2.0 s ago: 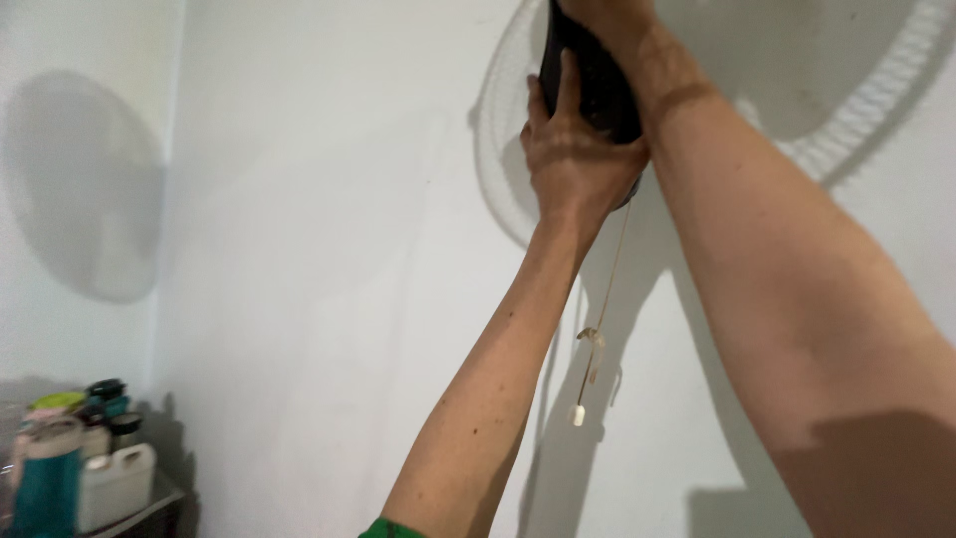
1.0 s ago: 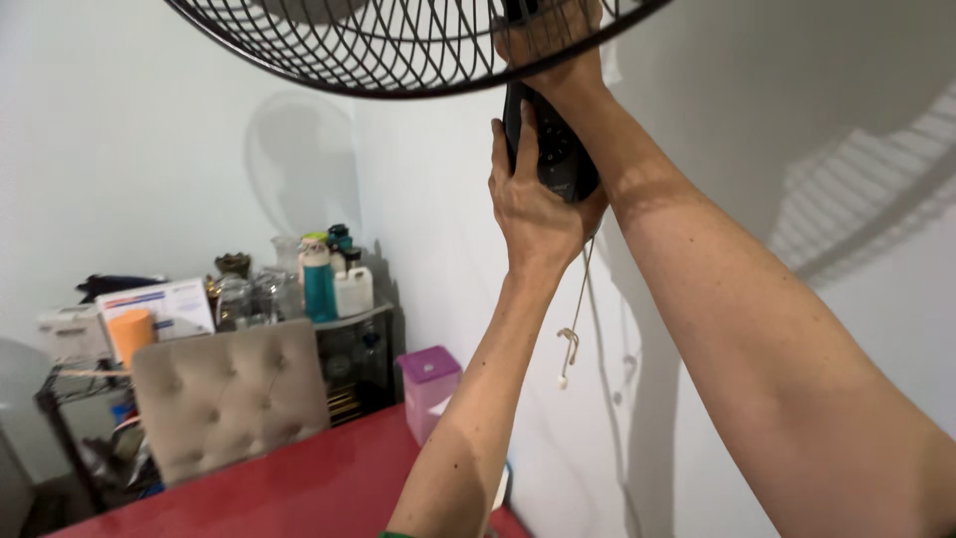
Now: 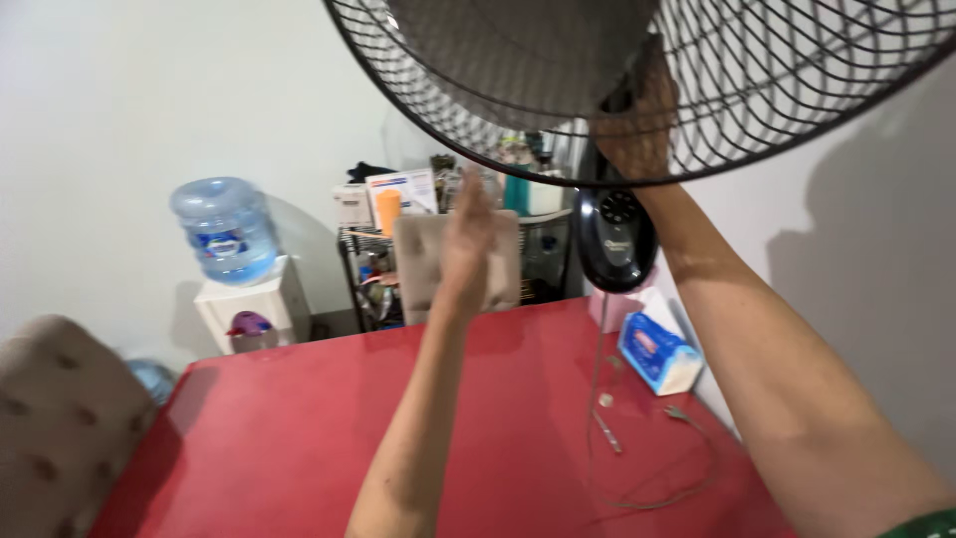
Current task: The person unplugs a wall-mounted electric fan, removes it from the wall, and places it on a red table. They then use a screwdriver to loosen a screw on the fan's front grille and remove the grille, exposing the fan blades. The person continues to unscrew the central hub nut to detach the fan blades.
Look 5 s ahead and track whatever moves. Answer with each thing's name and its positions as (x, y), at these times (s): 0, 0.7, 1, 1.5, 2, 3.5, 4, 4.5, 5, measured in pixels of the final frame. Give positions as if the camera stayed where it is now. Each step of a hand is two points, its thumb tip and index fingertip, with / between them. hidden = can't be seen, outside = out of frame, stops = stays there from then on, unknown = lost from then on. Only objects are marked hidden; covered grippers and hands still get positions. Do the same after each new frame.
black electric fan: (612, 97) (509, 187) (493, 221) (447, 298) (391, 363) (330, 406) (337, 401) (330, 414) (321, 450)
left hand: (516, 218)/(475, 158) (309, 206)/(291, 188) (321, 275)/(308, 252) (295, 396)/(306, 370) (285, 464)/(286, 448) (274, 509)/(236, 515) (284, 492)/(245, 504) (225, 516)/outside outside
right hand: (593, 95)/(638, 54) (498, 268)/(508, 238) (487, 322)/(493, 293) (469, 382)/(472, 355) (441, 436)/(441, 409) (451, 344)/(450, 339) (384, 324)/(419, 328) (368, 333)/(397, 336) (329, 363)/(357, 336)

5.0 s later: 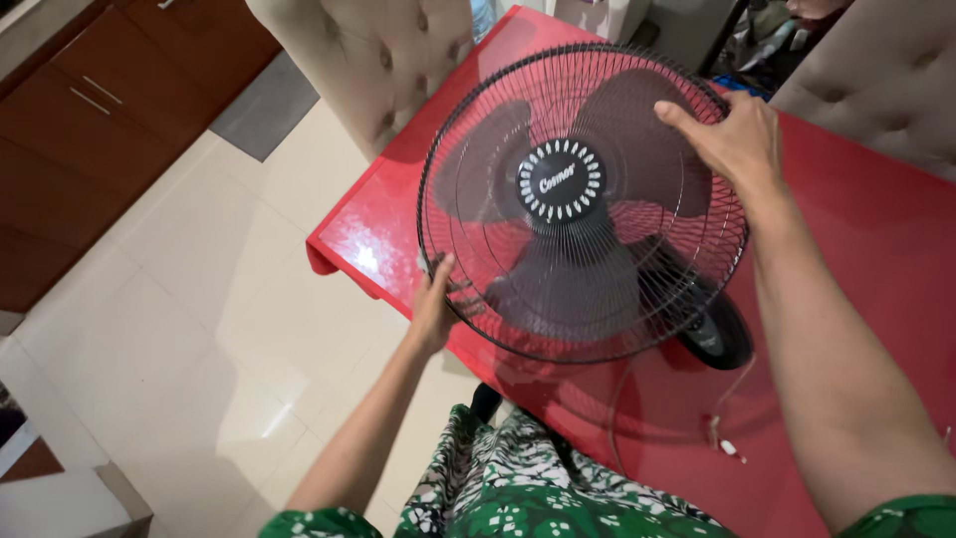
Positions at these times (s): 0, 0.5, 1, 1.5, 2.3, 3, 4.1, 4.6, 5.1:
black electric fan: (583, 209) (579, 203) (573, 202) (573, 203) (566, 188) (569, 190) (577, 192) stops
left hand: (448, 258)/(445, 254) (461, 265)/(475, 268) (464, 271)/(473, 289) (469, 272)/(474, 292) (485, 167)/(470, 170) (563, 180)/(529, 110) (713, 371)/(749, 339) (732, 411)/(756, 390) (731, 411)/(751, 385)
right hand: (660, 113)/(720, 89) (630, 121)/(711, 92) (611, 143)/(693, 100) (595, 139)/(680, 91) (590, 151)/(680, 88) (607, 163)/(704, 131) (838, 384)/(884, 392) (900, 482)/outside (894, 476)/(938, 491)

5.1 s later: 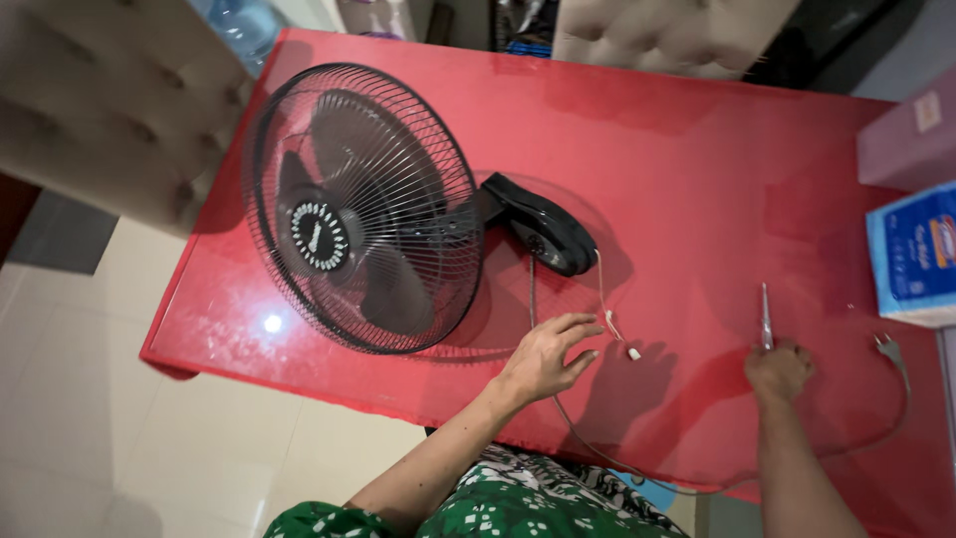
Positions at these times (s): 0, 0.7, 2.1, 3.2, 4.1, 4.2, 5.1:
black electric fan: (385, 214) (385, 214) (400, 218) (345, 207) (295, 175) stops
clear-handled screwdriver: (766, 318) (722, 250) (499, 286) (407, 54) (381, 46) (380, 39) (416, 98)
left hand: (591, 358)/(598, 328) (489, 329)/(489, 315) (271, 226)/(299, 237) (218, 296)/(283, 302) (282, 311)/(195, 264) (298, 329)/(219, 250) (363, 290)/(277, 211)
right hand: (751, 337)/(782, 335) (710, 269)/(721, 263) (514, 265)/(507, 258) (408, 74)/(424, 98) (360, 48)/(355, 45) (363, 46)/(357, 43) (384, 87)/(372, 79)

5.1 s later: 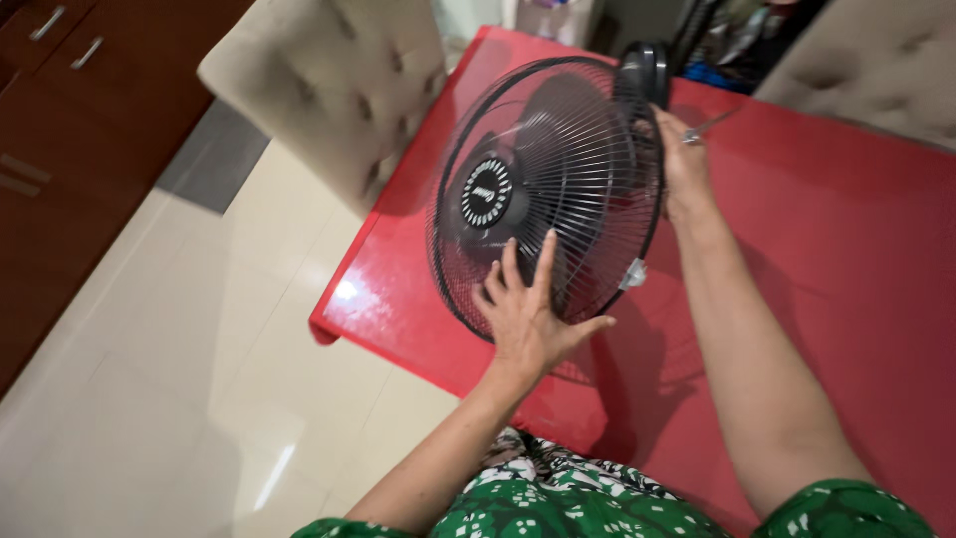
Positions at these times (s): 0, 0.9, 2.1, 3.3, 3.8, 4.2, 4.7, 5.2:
black electric fan: (553, 194) (535, 204) (500, 247) (490, 220) (497, 213) (477, 204) (471, 212) (464, 209)
clear-handled screwdriver: (696, 133) (706, 343) (622, 274) (592, 263) (589, 248) (587, 240) (576, 241) (574, 231)
left hand: (607, 324)/(546, 228) (639, 161)/(652, 96) (509, 94)/(501, 85) (563, 192)/(569, 181) (544, 162)/(560, 154) (547, 170)/(565, 162) (545, 164)/(564, 156) (547, 161)/(564, 151)
right hand: (654, 114)/(637, 102) (690, 302)/(683, 290) (626, 238)/(607, 262) (590, 278)/(600, 276) (589, 262)/(601, 250) (587, 254)/(598, 240) (575, 253)/(587, 240) (573, 242)/(583, 232)

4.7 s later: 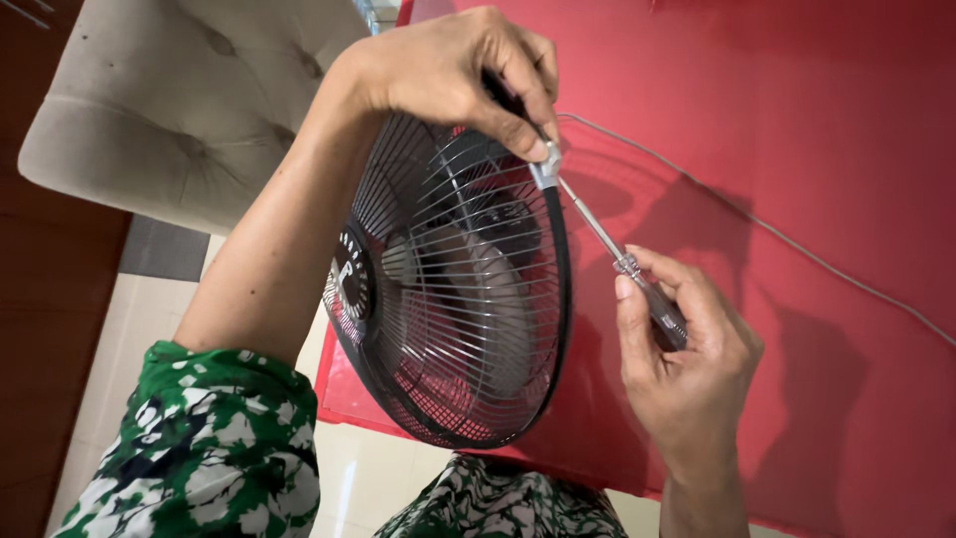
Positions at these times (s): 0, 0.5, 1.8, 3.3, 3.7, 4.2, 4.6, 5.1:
clear-handled screwdriver: (621, 260) (613, 246) (617, 240) (611, 236) (609, 233) (601, 226) (607, 218) (610, 232)
right hand: (626, 279)/(638, 254) (617, 264)/(627, 244) (622, 258)/(629, 241) (616, 250)/(621, 236) (614, 249)/(623, 235) (611, 250)/(590, 242) (610, 245)/(590, 220) (621, 229)/(599, 224)

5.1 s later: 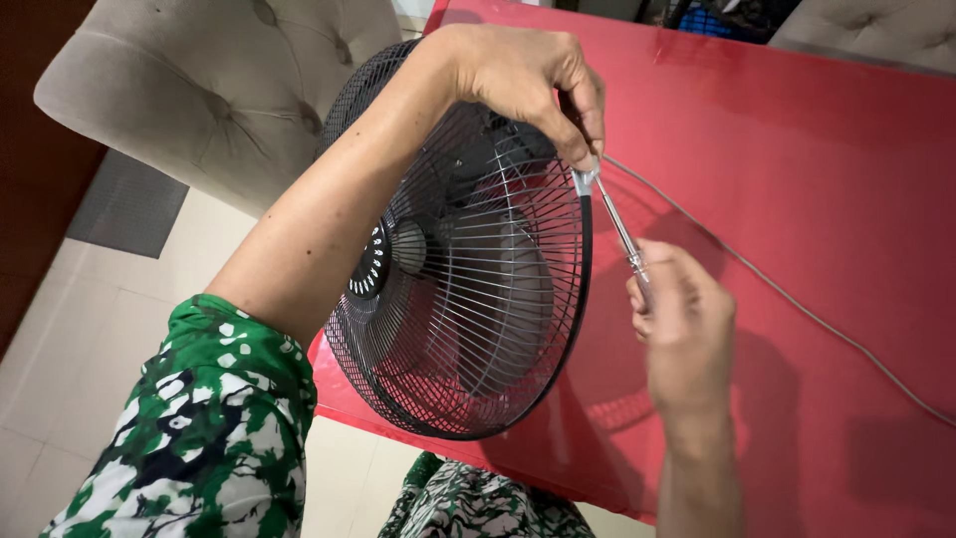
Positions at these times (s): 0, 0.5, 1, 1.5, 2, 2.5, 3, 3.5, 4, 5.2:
black electric fan: (457, 251) (452, 249) (448, 244) (446, 243) (442, 242) (433, 240) (432, 238) stops
clear-handled screwdriver: (632, 254) (642, 245) (634, 240) (629, 251) (626, 247) (624, 251) (624, 246) (628, 251) (630, 252) (614, 245)
right hand: (645, 252)/(622, 245) (635, 253)/(639, 251) (656, 245)/(626, 266) (621, 252)/(634, 254) (610, 253)/(637, 261) (610, 253)/(622, 259) (623, 248)/(619, 246) (634, 248)/(617, 248) (607, 252)/(625, 230) (608, 251)/(616, 230)

